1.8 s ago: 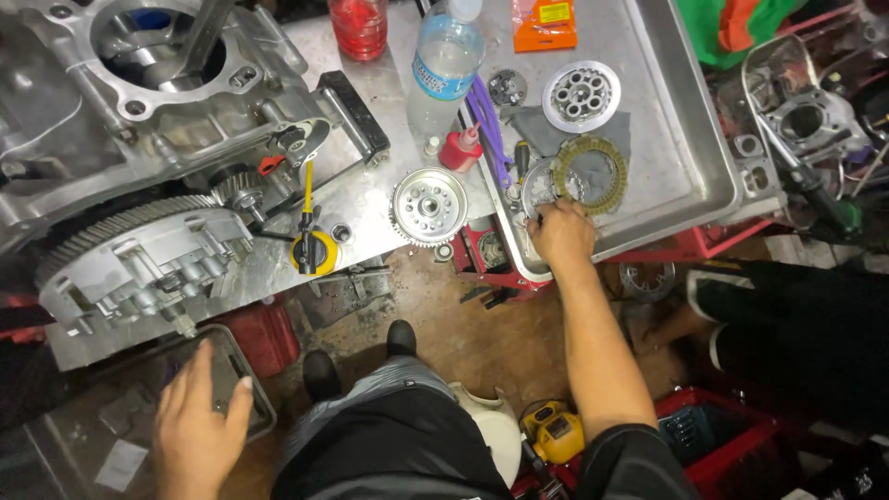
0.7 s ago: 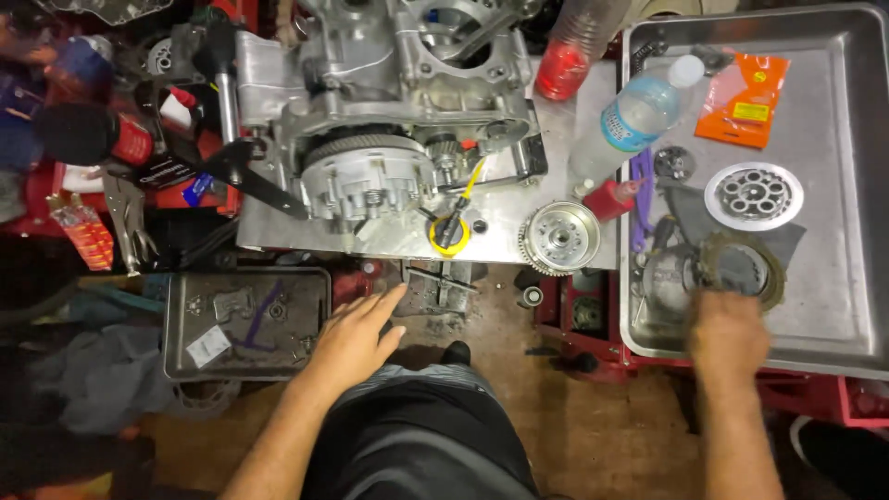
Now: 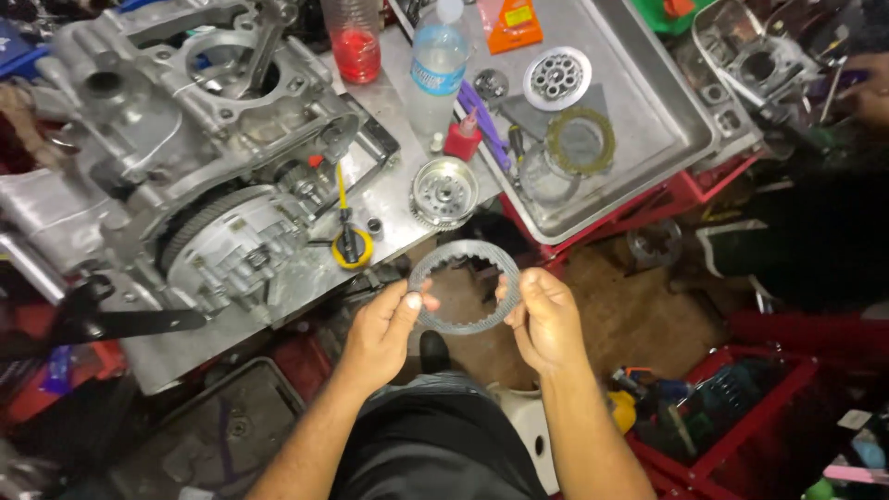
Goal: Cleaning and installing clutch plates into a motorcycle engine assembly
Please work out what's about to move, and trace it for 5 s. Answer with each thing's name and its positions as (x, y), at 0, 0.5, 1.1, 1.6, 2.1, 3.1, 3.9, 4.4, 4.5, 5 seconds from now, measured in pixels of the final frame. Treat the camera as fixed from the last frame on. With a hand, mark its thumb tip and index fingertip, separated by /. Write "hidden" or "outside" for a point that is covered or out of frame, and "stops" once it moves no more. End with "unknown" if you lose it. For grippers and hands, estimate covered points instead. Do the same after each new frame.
grey steel clutch plate: (464, 287) (323, 323) (274, 273) (270, 272) (270, 269) (262, 268) hidden hidden hidden hidden
left hand: (415, 298)/(428, 282) (277, 353)/(294, 342) (233, 324)/(215, 320) (229, 322)/(213, 321) (234, 314)/(219, 316) (254, 317)/(227, 301) (295, 339)/(265, 323) (316, 353)/(288, 337) (320, 359)/(295, 343) (355, 335)/(341, 308)
right hand: (520, 274)/(514, 286) (372, 283)/(374, 272) (312, 220)/(319, 218) (306, 217)/(315, 215) (297, 215)/(314, 216) (308, 240)/(291, 224) (486, 240)/(486, 224) (570, 176)/(581, 163) (568, 176)/(579, 164) (590, 153)/(596, 143)

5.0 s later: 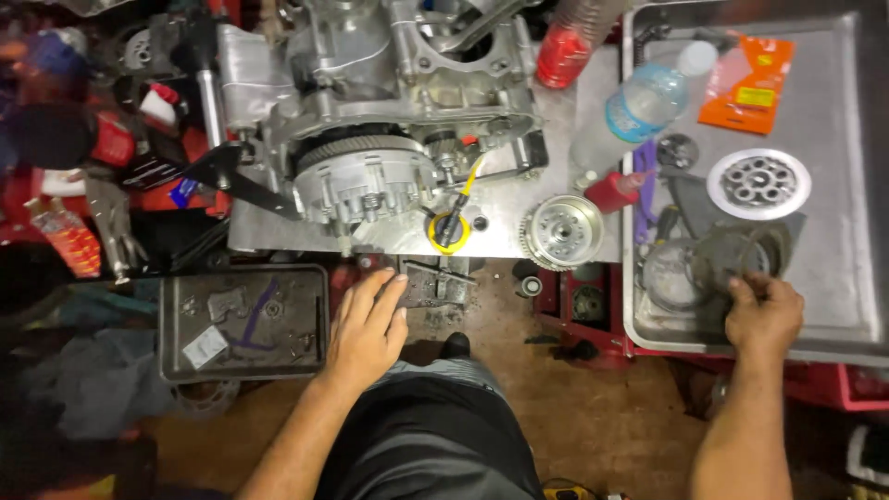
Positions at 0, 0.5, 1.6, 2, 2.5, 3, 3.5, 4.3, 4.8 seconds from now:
yellow friction clutch plate: (733, 261) (558, 323) (360, 342) (296, 330) (262, 327) (326, 325) (339, 325) (345, 321) (343, 308)
yellow pump oil can: (447, 231) (447, 231) (447, 231) (451, 232) (458, 276) (396, 419) (390, 421) (373, 424) (375, 435)
left hand: (398, 309)/(401, 279) (484, 368)/(484, 292) (349, 396)/(333, 308) (323, 385)/(287, 308) (304, 382)/(261, 308) (346, 383)/(332, 319) (358, 381)/(347, 320) (365, 380)/(345, 313) (369, 367)/(342, 300)
right hand: (736, 280)/(750, 273) (624, 357)/(602, 344) (449, 319)/(431, 322) (439, 249)/(472, 215) (444, 271)/(489, 243) (388, 434)/(409, 358) (382, 429)/(403, 363) (370, 436)/(377, 375) (368, 449)/(370, 381)

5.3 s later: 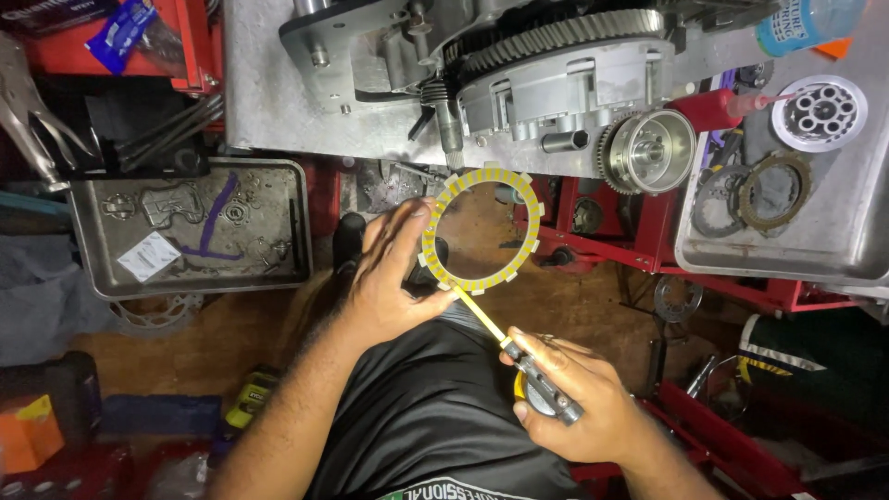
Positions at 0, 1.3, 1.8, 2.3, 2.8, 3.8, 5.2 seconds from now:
yellow friction clutch plate: (481, 229) (480, 237) (496, 265) (494, 262) (486, 256) (477, 235) (496, 245)
yellow pump oil can: (543, 392) (603, 363) (577, 355) (593, 352) (603, 359) (609, 387) (649, 184)
left hand: (454, 283)/(425, 215) (454, 300)/(422, 221) (469, 320)/(454, 247) (466, 318)/(449, 244) (459, 313)/(436, 240) (457, 295)/(421, 218) (489, 311)/(422, 220)
right hand: (518, 399)/(515, 333) (570, 366)/(592, 293) (541, 352)/(560, 281) (553, 346)/(582, 290) (567, 350)/(590, 292) (565, 380)/(583, 320) (563, 163)/(638, 129)

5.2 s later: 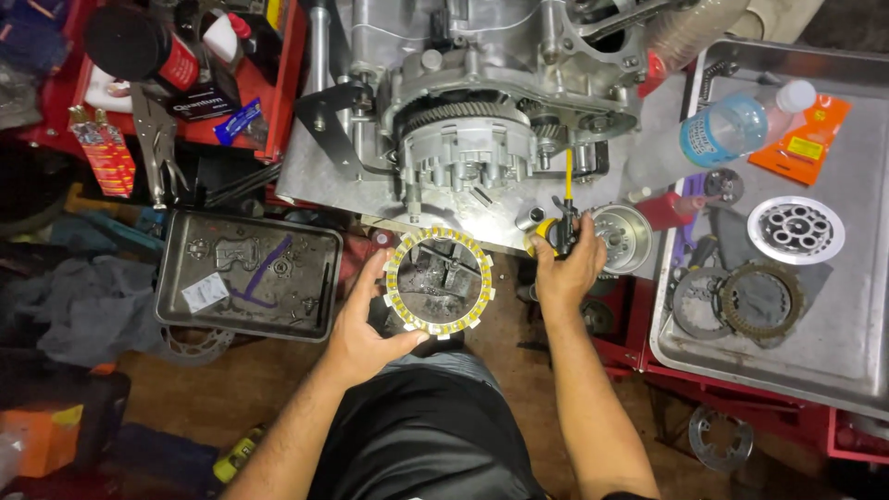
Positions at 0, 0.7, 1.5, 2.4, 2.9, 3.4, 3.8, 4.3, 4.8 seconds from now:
yellow friction clutch plate: (439, 282) (451, 272) (468, 172) (468, 171) (464, 169) hidden hidden hidden hidden
yellow pump oil can: (551, 236) (579, 202) (579, 202) (579, 202) (579, 202) (579, 202) (580, 218) (578, 252) (549, 261)
left hand: (426, 339)/(381, 251) (428, 335)/(385, 229) (465, 265)/(396, 179) (474, 252)/(394, 173) (472, 249)/(385, 171) (457, 238)/(378, 161) (429, 251)/(364, 172) (395, 254)/(352, 179) (394, 222)/(373, 141)
right hand: (529, 240)/(588, 215) (510, 285)/(512, 288) (539, 172)/(543, 171) (525, 202)/(543, 170) (512, 208)/(541, 171) (505, 210)/(537, 170) (552, 245)/(602, 220) (541, 266)/(586, 253) (461, 304)/(515, 251)

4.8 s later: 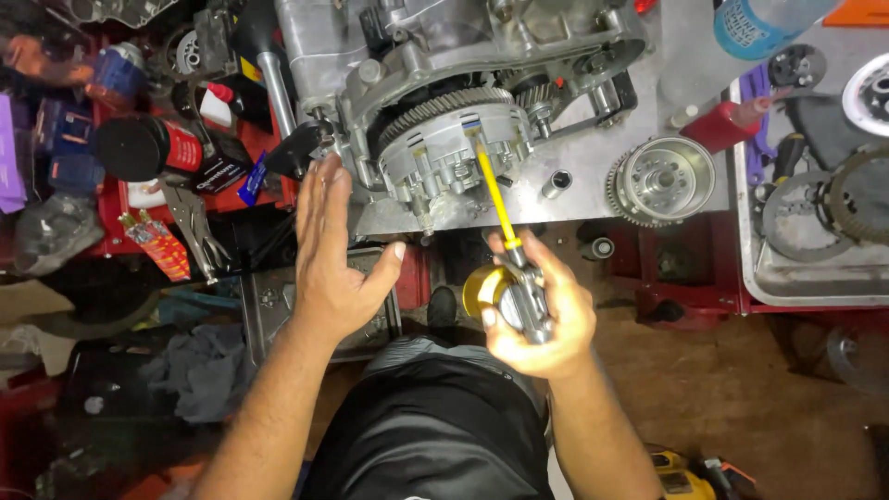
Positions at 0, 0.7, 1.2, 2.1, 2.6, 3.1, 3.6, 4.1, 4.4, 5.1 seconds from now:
yellow pump oil can: (507, 299) (519, 282) (524, 280) (501, 297) (483, 306) (457, 300) (443, 306) (452, 303) (463, 299) (544, 281)
left hand: (398, 241)/(342, 171) (384, 254)/(336, 189) (377, 256)/(330, 192) (368, 264)/(320, 202) (370, 269)/(324, 209) (365, 271)/(319, 210) (363, 270)/(316, 211) (366, 268)/(320, 209) (367, 268)/(321, 208) (381, 275)/(328, 220)
right hand: (487, 312)/(529, 240) (503, 293)/(544, 231) (507, 283)/(549, 228) (489, 299)/(530, 243) (473, 317)/(519, 256) (447, 311)/(479, 249) (426, 316)/(446, 257) (435, 308)/(453, 254) (446, 302)/(466, 252) (530, 275)/(574, 241)

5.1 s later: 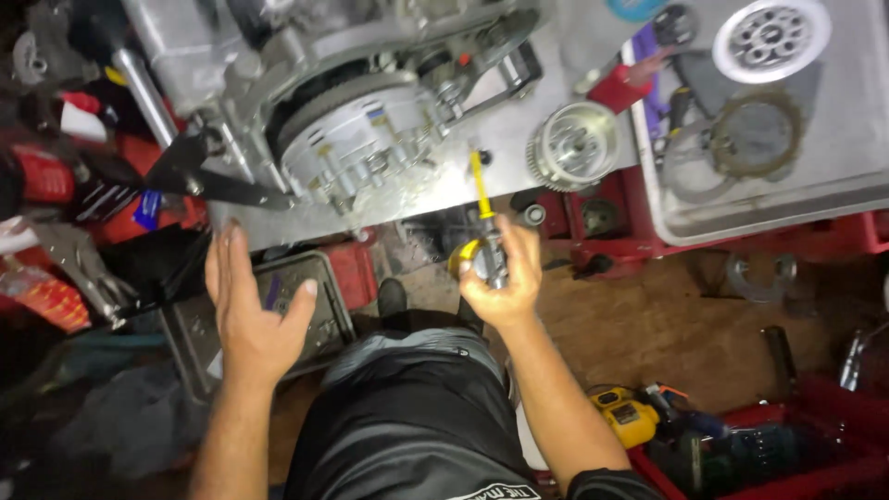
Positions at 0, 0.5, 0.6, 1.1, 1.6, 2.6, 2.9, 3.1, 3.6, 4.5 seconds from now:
yellow pump oil can: (479, 261) (497, 162) (496, 161) (505, 168) (505, 168) (505, 168) (505, 168) (505, 168) hidden hidden
grey steel clutch plate: (699, 164) (699, 164) (699, 164) (699, 164) (694, 177) (451, 297) (407, 322) (388, 328) (386, 199) (367, 185)
left hand: (311, 285)/(238, 236) (332, 303)/(263, 258) (341, 304)/(272, 260) (359, 305)/(308, 266) (396, 311)/(366, 270) (433, 325)/(446, 316) (384, 345)/(400, 348) (364, 342)/(381, 342) (324, 242)/(312, 224) (322, 223)/(304, 224)
right hand: (465, 258)/(501, 218) (492, 161)/(517, 132) (490, 159)/(515, 132) (717, 164)/(737, 152) (666, 205)/(680, 189) (452, 372)/(464, 339) (465, 267)/(459, 278) (439, 288)/(439, 283) (452, 173)/(453, 164) (400, 145)/(425, 139)

